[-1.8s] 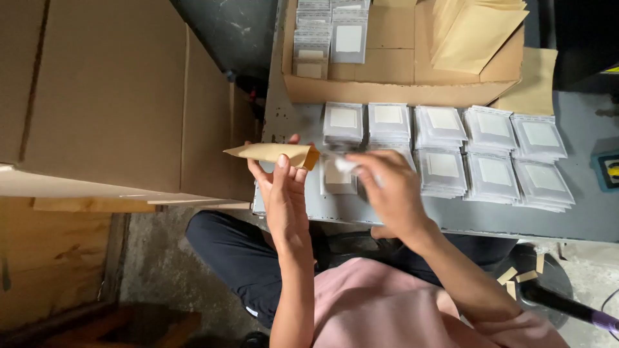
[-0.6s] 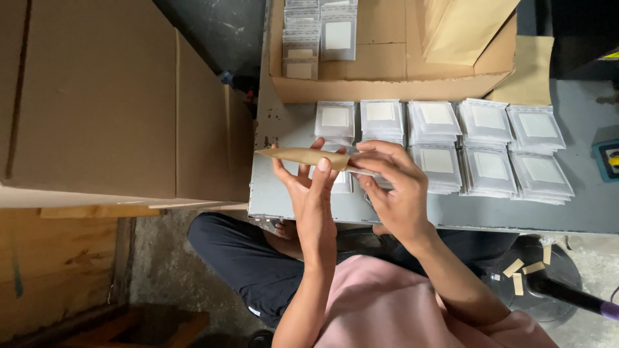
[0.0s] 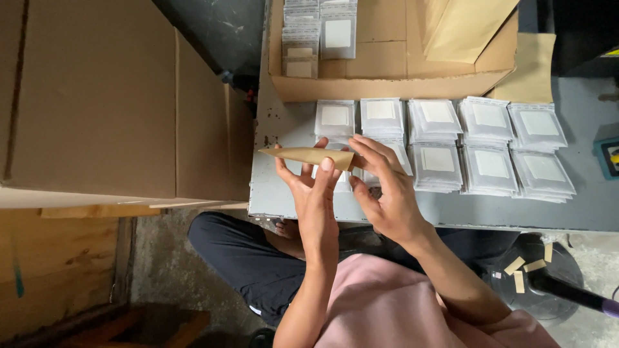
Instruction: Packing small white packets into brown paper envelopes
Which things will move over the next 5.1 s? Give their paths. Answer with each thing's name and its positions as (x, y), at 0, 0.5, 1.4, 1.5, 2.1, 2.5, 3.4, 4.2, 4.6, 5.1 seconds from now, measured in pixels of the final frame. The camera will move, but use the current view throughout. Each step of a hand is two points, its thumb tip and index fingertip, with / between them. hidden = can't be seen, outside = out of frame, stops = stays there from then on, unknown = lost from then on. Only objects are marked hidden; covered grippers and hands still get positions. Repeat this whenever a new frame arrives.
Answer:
brown paper envelope: (309, 158) (347, 164) (420, 140) (439, 119) (506, 14) (473, 38) (473, 31) stops
brown paper envelope: (530, 70) (530, 70) (530, 70) (530, 70) (530, 70) (530, 70) (530, 70) (530, 70) (549, 64) outside
left hand: (328, 159)/(276, 147) (310, 170)/(316, 146) (407, 128)/(403, 124) (431, 105)/(421, 96) outside (445, 23)/(467, 17) (465, 22)/outside (463, 42)/(463, 18) (460, 60)/(467, 39) (550, 75)/(528, 44)
right hand: (354, 177)/(352, 144) (361, 174)/(367, 162) (467, 128)/(472, 124) (490, 110)/(507, 98) outside (531, 11)/(534, 8) (526, 8)/outside (533, 79)/(543, 81) (539, 90)/(565, 84) (603, 73)/outside

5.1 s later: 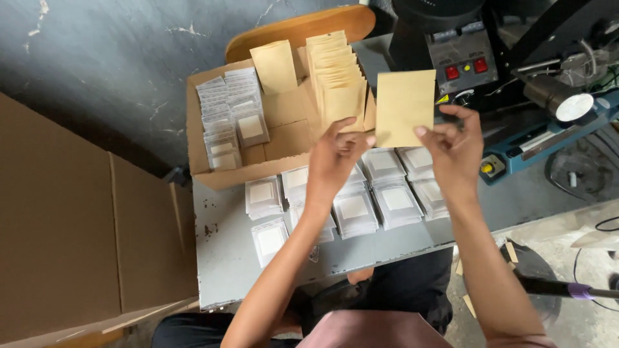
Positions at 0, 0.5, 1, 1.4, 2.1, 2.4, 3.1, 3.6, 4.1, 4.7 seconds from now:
brown paper envelope: (405, 108) (370, 158) (317, 185) (303, 183) (291, 195) (290, 183) (277, 211) (287, 212) (288, 211) (279, 213)
left hand: (376, 141)/(359, 122) (339, 181)/(337, 172) (299, 201)/(292, 192) (283, 211)/(292, 198) (289, 212)/(264, 196) (306, 219)/(283, 205) (274, 218)/(276, 220) (301, 225)/(290, 220) (289, 220)/(286, 219) (286, 222)/(283, 221)
right hand: (415, 128)/(443, 105) (403, 155)/(402, 156) (356, 191)/(357, 190) (368, 183)/(354, 187) (344, 209)/(348, 201) (331, 217)/(341, 207) (332, 207)/(333, 210) (344, 206)/(346, 200) (341, 210)/(348, 181) (334, 211)/(352, 198)

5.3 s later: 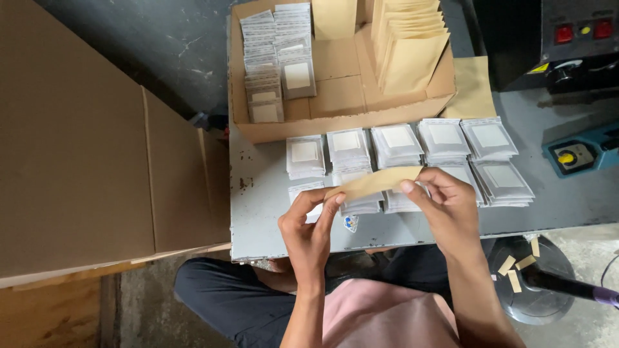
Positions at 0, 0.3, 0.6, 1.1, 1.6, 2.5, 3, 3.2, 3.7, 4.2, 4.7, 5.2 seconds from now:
brown paper envelope: (374, 182) (374, 183) (364, 185) (361, 195) (373, 180) (336, 183) (293, 198) (283, 200) (232, 212) (225, 217) (218, 219) (256, 207)
small white packet: (303, 190) (303, 190) (303, 190) (303, 190) (303, 190) (303, 190) (303, 190) (303, 190) (294, 215) (294, 225) (289, 249) (342, 204)
left hand: (342, 195)/(340, 191) (346, 197)/(337, 190) (345, 195)/(334, 191) (318, 186)/(325, 184) (333, 199)/(322, 181) (310, 215)/(279, 165) (312, 214)/(262, 172) (298, 214)/(253, 176) (237, 221)/(203, 196) (232, 224)/(193, 201) (228, 227)/(185, 203) (251, 216)/(228, 191)
right hand: (404, 187)/(407, 188) (402, 183)/(406, 190) (394, 188)/(397, 193) (402, 189)/(396, 200) (424, 179)/(411, 185) (361, 221)/(366, 206) (328, 239)/(324, 214) (331, 235)/(326, 217) (312, 230)/(300, 227) (286, 274)/(283, 238) (296, 268)/(289, 266) (351, 214)/(365, 195)

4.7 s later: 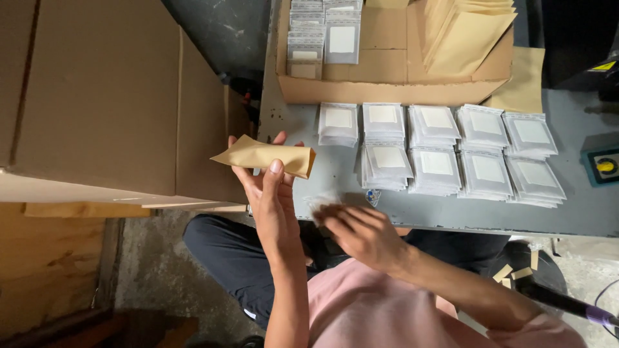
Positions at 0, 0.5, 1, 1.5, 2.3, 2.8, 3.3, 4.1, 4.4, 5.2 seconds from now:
brown paper envelope: (266, 157) (302, 154) (312, 153) (323, 155) (323, 151) (373, 153) (390, 164) (383, 143) (388, 137) (462, 149)
small white packet: (324, 203) (386, 166) (381, 167) (386, 169) hidden hidden hidden hidden hidden hidden
left hand: (280, 163)/(231, 138) (301, 157)/(271, 136) (310, 159)/(281, 139) (328, 157)/(289, 139) (324, 152)/(292, 137) (312, 158)/(334, 135) (378, 161)/(370, 149) (355, 142)/(347, 135) (354, 132)/(349, 125) (441, 132)/(436, 122)
right hand: (327, 224)/(320, 220) (392, 179)/(409, 163) (379, 173)/(386, 172) (372, 171)/(378, 165) (367, 174)/(369, 143) (395, 158)/(401, 149) (407, 160)/(413, 155) (408, 168)/(402, 176) (422, 162)/(407, 173) (472, 140)/(479, 124)

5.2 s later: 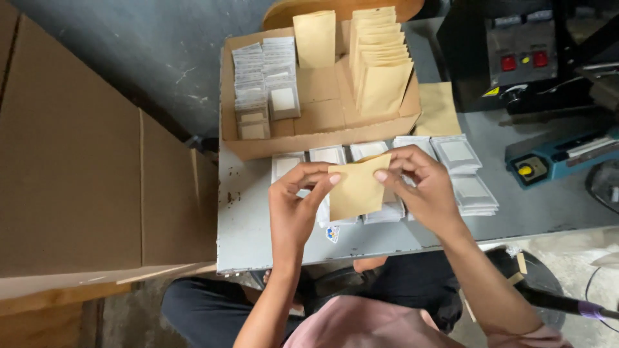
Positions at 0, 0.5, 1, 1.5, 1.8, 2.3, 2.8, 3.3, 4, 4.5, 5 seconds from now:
brown paper envelope: (358, 188) (393, 122) (391, 83) (382, 94) stops
brown paper envelope: (436, 109) (436, 109) (436, 109) (436, 109) (436, 109) (436, 109) (436, 109) (441, 109) (472, 116) (378, 185) (351, 192)
left hand: (343, 175)/(338, 167) (376, 110)/(371, 103) (374, 71)/(372, 69) (368, 83)/(370, 78) (370, 83)/(371, 79) (369, 87)/(368, 80) (370, 101)/(368, 93) (370, 123)/(366, 116) (389, 166)/(382, 147) (352, 196)/(350, 199) (324, 197)/(326, 193)
right hand: (380, 174)/(384, 160) (428, 105)/(437, 89) (424, 64)/(427, 63) (413, 79)/(414, 73) (414, 79)/(415, 71) (416, 80)/(417, 69) (458, 114)/(460, 115) (445, 127)/(465, 128) (448, 143)/(466, 125) (410, 181)/(413, 180) (376, 193)/(378, 184)

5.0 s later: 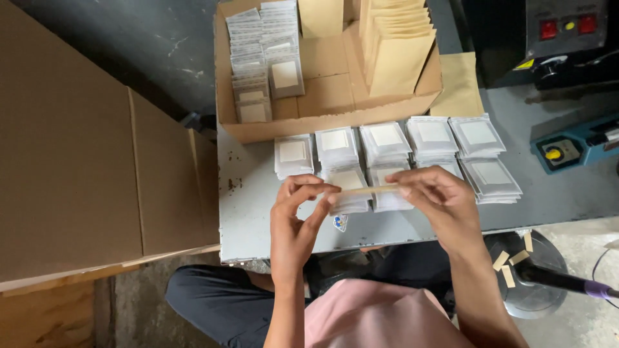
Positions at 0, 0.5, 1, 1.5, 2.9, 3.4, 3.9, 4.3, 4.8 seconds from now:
brown paper envelope: (368, 190) (349, 185) (345, 189) (347, 182) (304, 226) (316, 215) (314, 218) (311, 214) (294, 230)
left hand: (335, 194)/(338, 191) (340, 200)/(324, 185) (331, 200)/(315, 181) (349, 217)/(343, 207) (306, 221)/(305, 214) (307, 215)/(308, 210) (299, 211)/(305, 208) (313, 225)/(305, 210) (291, 214)/(293, 213)
right hand: (393, 188)/(395, 176) (393, 198)/(397, 177) (388, 195)/(392, 187) (370, 209)/(371, 189) (366, 215)/(387, 205) (375, 202)/(382, 205) (377, 206)/(377, 219) (380, 199)/(370, 197) (369, 210)/(366, 216)

